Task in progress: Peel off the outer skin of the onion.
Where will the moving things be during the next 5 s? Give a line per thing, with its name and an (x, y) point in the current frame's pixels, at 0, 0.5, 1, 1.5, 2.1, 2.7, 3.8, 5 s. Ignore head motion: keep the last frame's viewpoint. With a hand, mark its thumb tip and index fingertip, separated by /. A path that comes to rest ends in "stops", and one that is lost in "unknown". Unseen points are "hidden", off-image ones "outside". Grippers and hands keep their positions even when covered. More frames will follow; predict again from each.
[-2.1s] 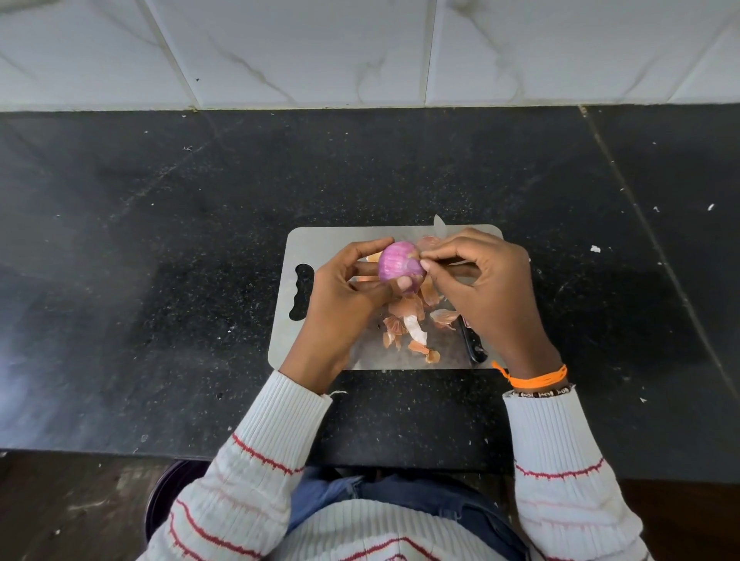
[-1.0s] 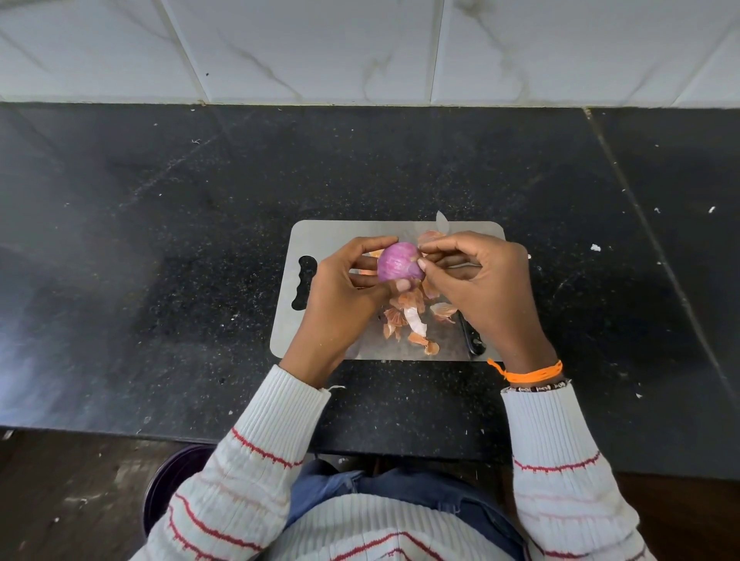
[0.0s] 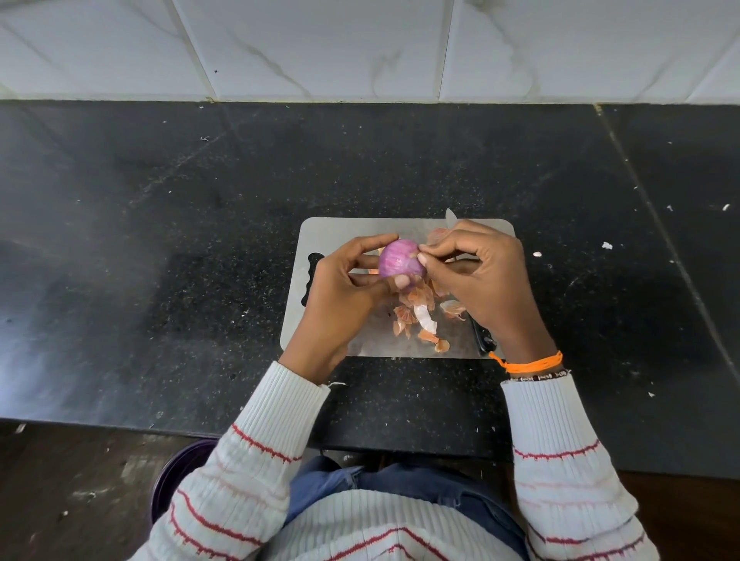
right hand: (422, 253)/(421, 249) (436, 249)/(432, 241) (420, 261)/(422, 258) (427, 252)/(422, 245) (428, 252)/(427, 241) (431, 252)/(434, 237) (436, 249)/(430, 239) (431, 255)/(428, 246)

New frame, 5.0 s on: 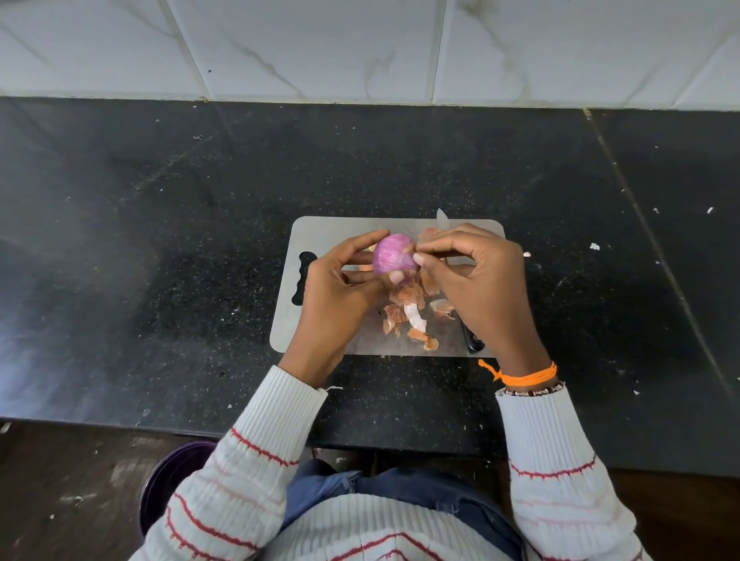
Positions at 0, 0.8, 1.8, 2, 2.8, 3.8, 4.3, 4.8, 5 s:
purple onion: (395, 257) (402, 264) (381, 262) (382, 265) (382, 272) (384, 274) (389, 283) (382, 283) (376, 286)
left hand: (406, 274)/(390, 233) (405, 286)/(399, 238) (383, 273)/(380, 235) (380, 272)/(383, 244) (375, 270)/(392, 258) (383, 280)/(395, 252) (385, 282)/(401, 266) (383, 287)/(395, 269) (373, 289)/(390, 266)
right hand: (419, 253)/(417, 244) (427, 258)/(425, 259) (404, 242)/(405, 233) (393, 257)/(404, 244) (398, 261)/(402, 258) (417, 253)/(419, 249) (410, 263)/(412, 258) (393, 271)/(400, 265) (396, 263)/(401, 265)

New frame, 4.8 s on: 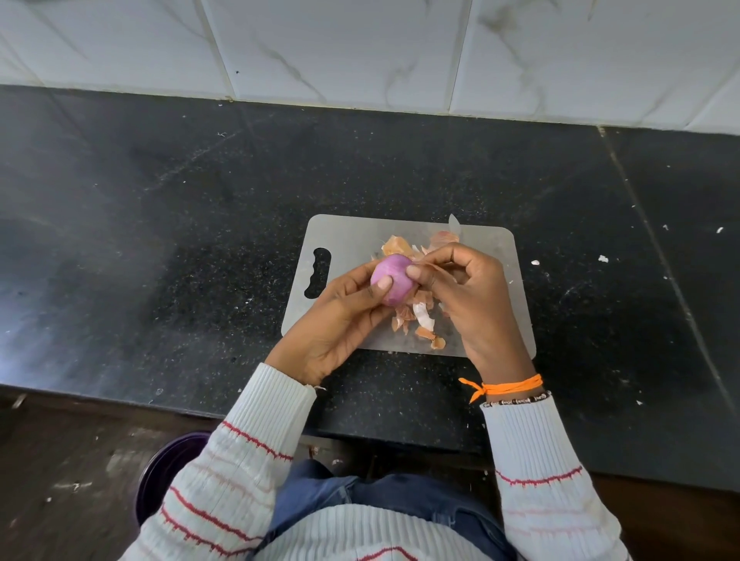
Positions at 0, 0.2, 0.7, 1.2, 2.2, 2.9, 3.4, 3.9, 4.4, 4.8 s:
purple onion: (394, 279) (389, 282) (386, 284) (390, 276) (379, 255) (391, 274) (395, 278) (404, 277) (410, 273) (408, 271)
pink onion skin layer: hidden hidden hidden hidden hidden (385, 241) (376, 247) (372, 248) (384, 250) (371, 247)
left hand: (396, 282)/(407, 267) (386, 284)/(403, 264) (384, 279)/(398, 267) (378, 268)/(401, 264) (353, 250)/(386, 248) (378, 254)/(383, 252) (373, 252)/(380, 253) (357, 251)/(369, 251) (404, 264)/(405, 258) (370, 246)/(381, 254)
right hand: (406, 268)/(413, 262) (410, 260)/(414, 263) (392, 278)/(397, 267) (427, 256)/(430, 248) (414, 270)/(418, 249) (384, 292)/(394, 248) (385, 300)/(394, 243) (391, 298)/(408, 244) (394, 301)/(401, 251) (397, 293)/(396, 249)

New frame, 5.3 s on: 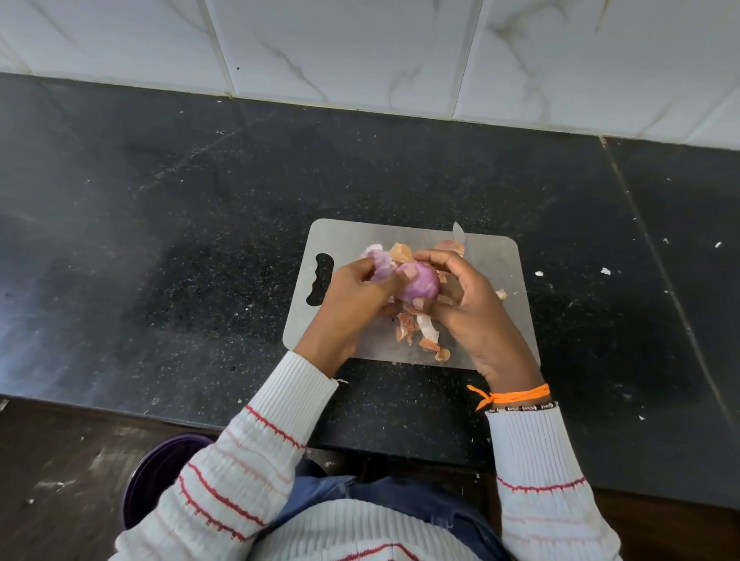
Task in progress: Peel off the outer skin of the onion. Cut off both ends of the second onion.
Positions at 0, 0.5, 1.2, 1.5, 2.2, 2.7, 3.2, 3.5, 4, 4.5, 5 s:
purple onion: (419, 282) (418, 288) (418, 288) (429, 285) (430, 281) (444, 282) (452, 277) (459, 269) (478, 265) (495, 252) (496, 253)
black-handled knife: (458, 232) (458, 232) (458, 232) (458, 232) (458, 232) (458, 232) (458, 232) (458, 232) (458, 232) (458, 232) (473, 293)
pink onion skin layer: (380, 261) (387, 267) (383, 277) (385, 277) (399, 264) (388, 266) (401, 297) (403, 308) (407, 328) stops
left hand: (412, 269)/(410, 270) (405, 288)/(387, 302) (396, 277)/(393, 293) (389, 284)/(395, 294) (406, 267)/(424, 266) (382, 263)/(399, 263) (408, 289)/(401, 280) (411, 302)/(412, 302) (392, 295)/(396, 287) (382, 284)/(395, 257) (389, 286)/(394, 257)
right hand: (406, 303)/(409, 256) (410, 314)/(406, 266) (398, 301)/(406, 263) (419, 303)/(416, 260) (409, 296)/(427, 254) (433, 314)/(441, 257) (444, 309)/(455, 251) (454, 286)/(460, 249) (501, 254)/(474, 257) (486, 260)/(506, 228) (466, 310)/(483, 299)

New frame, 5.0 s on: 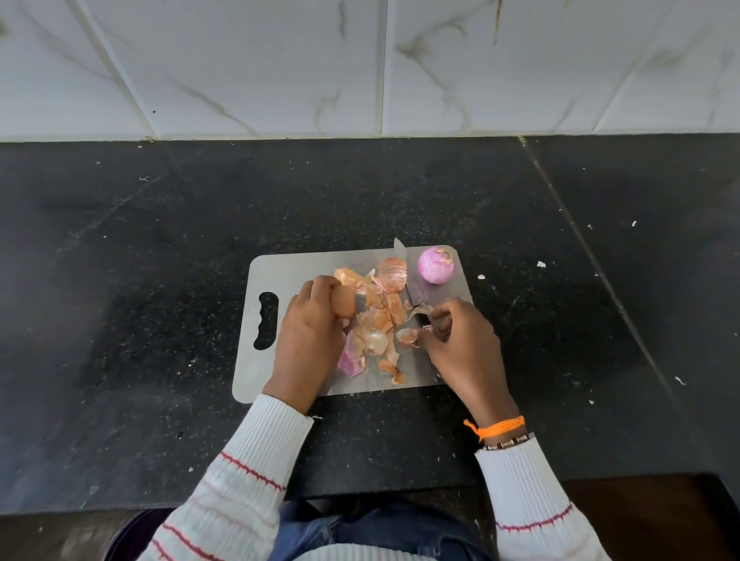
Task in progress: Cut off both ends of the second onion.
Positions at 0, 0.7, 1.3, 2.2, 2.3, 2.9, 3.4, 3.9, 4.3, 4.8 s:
small brown onion: (341, 302) (322, 306) (352, 311) (362, 315) (352, 313) (319, 303) (372, 302) stops
black-handled knife: (417, 310) (377, 317) (480, 356) (422, 354) (397, 348) (332, 329) (413, 319) (401, 318) (401, 318) (385, 295)
pile of dry onion skins: (378, 313) (361, 335) (372, 347) (379, 351) (372, 347) (328, 350) (284, 296) stops
pink onion skin layer: (350, 356) (350, 356) (350, 356) (350, 356) (350, 356) (313, 377) (282, 333) stops
small pale onion end piece: (444, 308) (444, 308) (444, 308) (393, 326) hidden hidden hidden hidden hidden hidden
left hand: (335, 316)/(336, 286) (324, 328)/(319, 292) (356, 332)/(351, 295) (367, 336)/(357, 301) (359, 333)/(352, 296) (327, 318)/(308, 281) (375, 316)/(371, 280) (359, 306)/(359, 272) (369, 300)/(370, 277) (369, 301)/(371, 279)
right hand: (415, 327)/(429, 313) (390, 328)/(396, 305) (510, 389)/(511, 370) (432, 371)/(435, 360) (412, 365)/(414, 354) (338, 342)/(345, 341) (420, 330)/(403, 332) (415, 342)/(400, 313) (420, 355)/(409, 305) (405, 341)/(400, 281)

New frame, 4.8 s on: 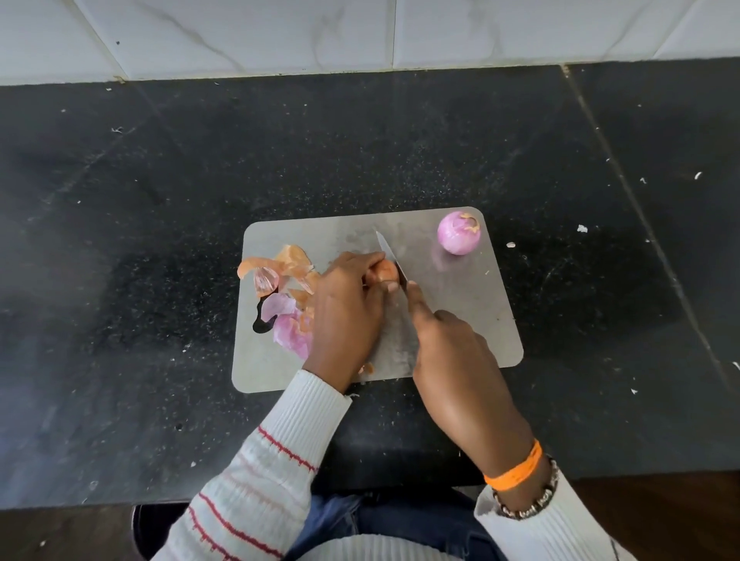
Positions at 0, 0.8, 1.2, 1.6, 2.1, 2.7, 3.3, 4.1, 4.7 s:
small brown onion: (383, 273) (383, 262) (392, 299) (382, 301) (373, 302) (377, 289) (387, 288) stops
black-handled knife: (404, 281) (409, 293) (415, 268) (413, 255) (408, 246) (439, 260) (428, 279) (412, 311) (403, 291)
left hand: (382, 278)/(384, 251) (364, 243)/(381, 240) (393, 286)/(406, 273) (391, 292)/(398, 291) (375, 287)/(389, 297) (409, 279)/(371, 276) (387, 298)/(388, 267) (378, 289)/(384, 264) (376, 286)/(387, 280)
right hand: (424, 327)/(419, 258) (412, 336)/(413, 271) (407, 284)/(398, 294) (403, 277)/(408, 296) (392, 271)/(398, 275) (410, 288)/(409, 283) (418, 295)/(404, 285) (424, 359)/(417, 287) (418, 345)/(416, 275)

